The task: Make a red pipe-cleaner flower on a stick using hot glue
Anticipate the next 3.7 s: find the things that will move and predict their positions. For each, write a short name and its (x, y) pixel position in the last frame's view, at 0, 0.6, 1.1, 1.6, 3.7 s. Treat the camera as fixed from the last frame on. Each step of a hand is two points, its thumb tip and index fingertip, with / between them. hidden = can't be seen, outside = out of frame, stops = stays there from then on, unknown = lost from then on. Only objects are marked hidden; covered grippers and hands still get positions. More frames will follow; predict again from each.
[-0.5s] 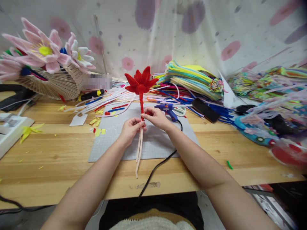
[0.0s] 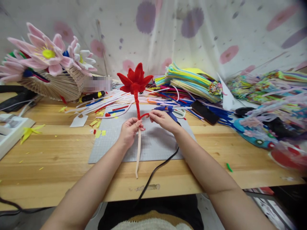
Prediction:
red pipe-cleaner flower on a stick: (137, 101) (146, 102) (142, 94) (143, 95) (138, 97)
red pipe cleaner strand: (145, 115) (139, 120) (144, 118) (148, 116) (108, 117)
left hand: (143, 121)/(140, 122) (148, 128)/(148, 129) (148, 121)/(145, 122) (147, 121)/(143, 122) (133, 110)/(134, 108)
right hand: (149, 115)/(146, 119) (139, 120)/(132, 119) (132, 114)/(133, 114) (126, 113)/(127, 112) (124, 118)/(122, 118)

